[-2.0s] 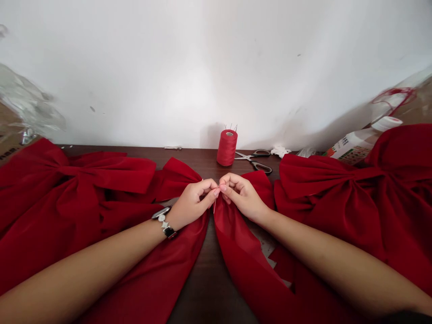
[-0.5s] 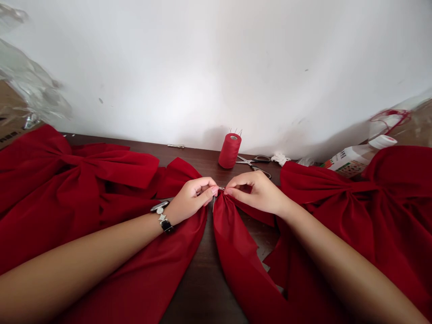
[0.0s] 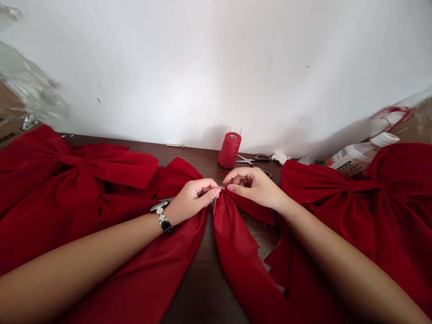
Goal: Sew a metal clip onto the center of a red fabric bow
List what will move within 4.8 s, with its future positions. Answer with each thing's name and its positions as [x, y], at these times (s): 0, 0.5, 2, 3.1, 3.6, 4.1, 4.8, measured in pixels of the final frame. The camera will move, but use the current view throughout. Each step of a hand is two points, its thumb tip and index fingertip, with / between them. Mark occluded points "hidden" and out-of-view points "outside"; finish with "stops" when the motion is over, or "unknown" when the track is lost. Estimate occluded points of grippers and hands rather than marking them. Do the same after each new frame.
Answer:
sewing needle: [215, 204] [216, 206] [213, 210] [179, 191] [177, 202] [160, 188] hidden
left hand: [221, 189]/[215, 199] [223, 192]/[216, 201] [221, 193]/[212, 204] [214, 175]/[191, 194] [204, 188]/[184, 195] [184, 180]/[167, 186] [214, 211]/[200, 221]
right hand: [227, 188]/[223, 184] [225, 185]/[228, 190] [244, 175]/[244, 178] [237, 192]/[235, 186] [231, 191]/[234, 197] [237, 187]/[242, 192] outside/[430, 126]

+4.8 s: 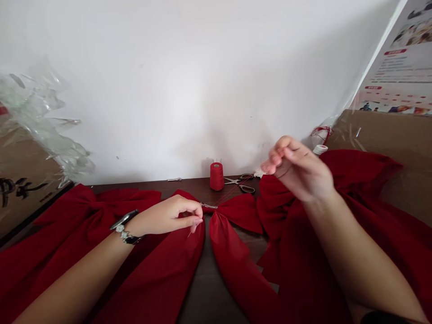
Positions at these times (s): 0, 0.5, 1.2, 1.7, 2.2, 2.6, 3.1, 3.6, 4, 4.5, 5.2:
strand of red thread: hidden hidden hidden hidden hidden [210, 221] [211, 226] [212, 223] [197, 193] [194, 189] [221, 204]
left hand: [203, 220]/[195, 230] [199, 218]/[192, 226] [191, 197]/[195, 190] [199, 199]/[200, 201] [212, 216]/[221, 221] [209, 223]/[206, 232] [210, 227]/[206, 238] [208, 223]/[202, 236] [190, 196]/[182, 208] [186, 194]/[178, 204] [190, 187]/[214, 203]

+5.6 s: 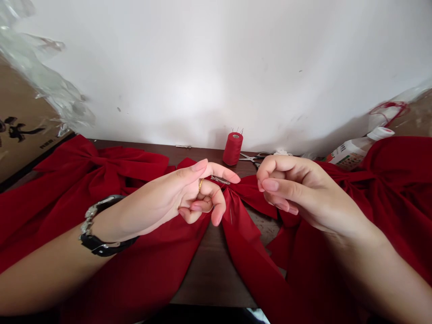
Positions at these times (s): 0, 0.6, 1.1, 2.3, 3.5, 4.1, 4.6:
strand of red thread: [250, 183] [228, 199] [227, 200] [231, 197] [228, 196] [221, 192] [218, 201]
left hand: [214, 157]/[239, 184] [227, 197]/[234, 206] [226, 200]/[221, 207] [233, 193]/[243, 172] [226, 189]/[235, 170] [216, 172]/[226, 153] [195, 190]/[214, 170]
right hand: [259, 180]/[263, 191] [241, 202]/[229, 195] [231, 198]/[233, 204] [240, 203]/[236, 201] [233, 201]/[235, 208] [223, 209]/[226, 214] [231, 209]/[234, 215]

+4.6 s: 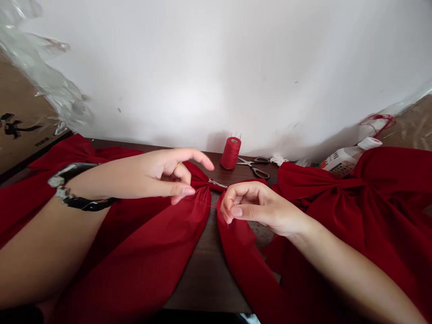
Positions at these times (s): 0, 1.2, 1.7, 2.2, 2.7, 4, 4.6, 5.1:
strand of red thread: [215, 203] [225, 214] [225, 211] [225, 210] [226, 211] [224, 212] [223, 209] [222, 190]
left hand: [193, 192]/[212, 173] [224, 217]/[215, 227] [223, 216]/[213, 225] [225, 208]/[215, 219] [223, 213]/[213, 221] [219, 214]/[210, 221] [219, 210]/[210, 219] [220, 186]/[222, 180]
right hand: [227, 212]/[231, 218] [222, 213]/[226, 219] [226, 208]/[229, 213] [225, 215]/[226, 218] [226, 215]/[231, 221] [227, 211]/[226, 219] [228, 212]/[226, 210] [226, 194]/[226, 198]

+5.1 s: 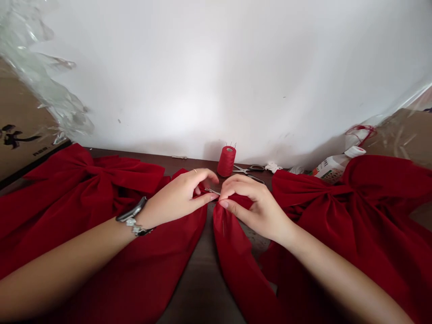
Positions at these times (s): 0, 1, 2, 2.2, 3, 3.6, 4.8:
strand of red thread: [219, 198] [221, 187] [219, 184] stops
red fabric bow: [215, 208] [216, 203] stops
left hand: [217, 194]/[218, 189] [219, 189]/[219, 193] [218, 183]/[213, 181] stops
right hand: [222, 203]/[222, 206] [218, 182]/[222, 185] [220, 186]/[221, 189] [220, 186]/[219, 188] stops

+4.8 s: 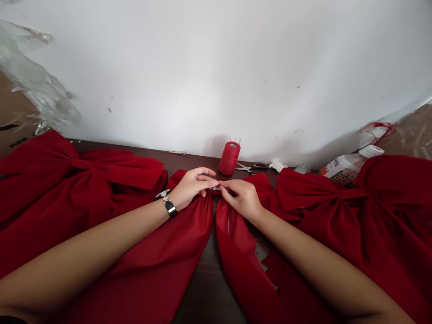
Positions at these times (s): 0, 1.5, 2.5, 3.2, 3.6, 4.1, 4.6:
strand of red thread: [219, 183] [220, 183] [221, 185] [219, 184] [219, 183] [217, 181] [215, 169]
left hand: [220, 182]/[215, 176] [220, 183]/[215, 177] [220, 184]/[215, 177] [220, 184]/[214, 177] [220, 182]/[213, 177] [218, 181]/[210, 177] [210, 170]/[206, 169]
right hand: [222, 187]/[217, 187] [220, 185]/[220, 186] [221, 187]/[224, 187] [219, 185]/[221, 187] [219, 185]/[218, 184] [219, 185]/[216, 181] [227, 181]/[218, 170]

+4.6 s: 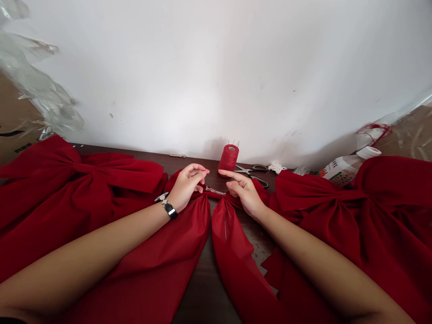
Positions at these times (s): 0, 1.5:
strand of red thread: [214, 172] [219, 185]
left hand: [209, 173]/[205, 172] [218, 185]/[218, 187]
right hand: [226, 184]/[217, 173] [219, 185]/[220, 189]

